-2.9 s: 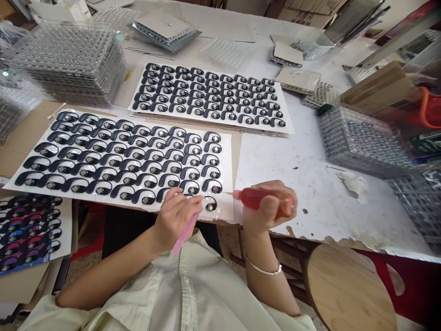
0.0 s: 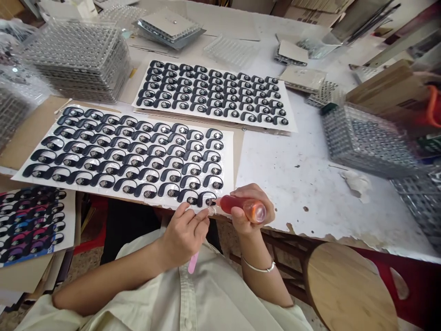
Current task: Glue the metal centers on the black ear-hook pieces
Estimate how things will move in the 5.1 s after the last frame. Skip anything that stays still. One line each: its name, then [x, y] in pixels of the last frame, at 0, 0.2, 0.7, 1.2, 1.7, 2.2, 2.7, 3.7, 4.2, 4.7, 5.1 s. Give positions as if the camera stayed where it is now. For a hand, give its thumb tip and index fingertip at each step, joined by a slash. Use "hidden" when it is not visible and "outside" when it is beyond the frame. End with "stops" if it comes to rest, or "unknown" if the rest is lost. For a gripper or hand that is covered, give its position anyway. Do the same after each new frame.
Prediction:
red glue squeeze bottle: [241, 208] [244, 207] [258, 217] [250, 225] [247, 224] [249, 226] [250, 226] [252, 217] [256, 224] [250, 221] [247, 222]
pink stick tool: [196, 254] [195, 254] [195, 252] [194, 251] [194, 251] [194, 250] [192, 248] [169, 218] [170, 218] [185, 228] [185, 226]
left hand: [207, 221]/[209, 223] [206, 220]/[209, 222] [205, 219]/[209, 221] [204, 219]/[209, 221] [203, 219]/[209, 220] [203, 218]/[211, 221] [202, 219]/[209, 221] [184, 199]/[185, 200] [184, 202]/[185, 203] [199, 212]/[204, 216] [199, 210]/[204, 213]
right hand: [230, 207]/[238, 196] [230, 206]/[242, 195] [254, 221]/[256, 207] [243, 226]/[255, 216] [238, 224]/[251, 213] [244, 224]/[254, 214] [244, 225]/[256, 217] [254, 213]/[251, 208] [260, 224]/[256, 215] [251, 220]/[251, 212] [246, 219]/[248, 212]

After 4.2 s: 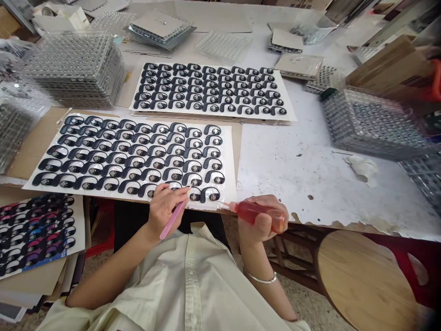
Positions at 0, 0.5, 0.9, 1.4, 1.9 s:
red glue squeeze bottle: [259, 215] [253, 213] [250, 214] stops
pink stick tool: [174, 216] [190, 224] [189, 222] [189, 221] [156, 215]
left hand: [186, 199]/[187, 200] [203, 208]/[207, 211] [202, 206]/[207, 209] [204, 206]/[206, 208] [178, 194]/[178, 195]
right hand: [263, 215]/[258, 207] [253, 211]/[253, 204] [249, 211]/[250, 204] [242, 216]/[250, 205] [242, 217]/[249, 206]

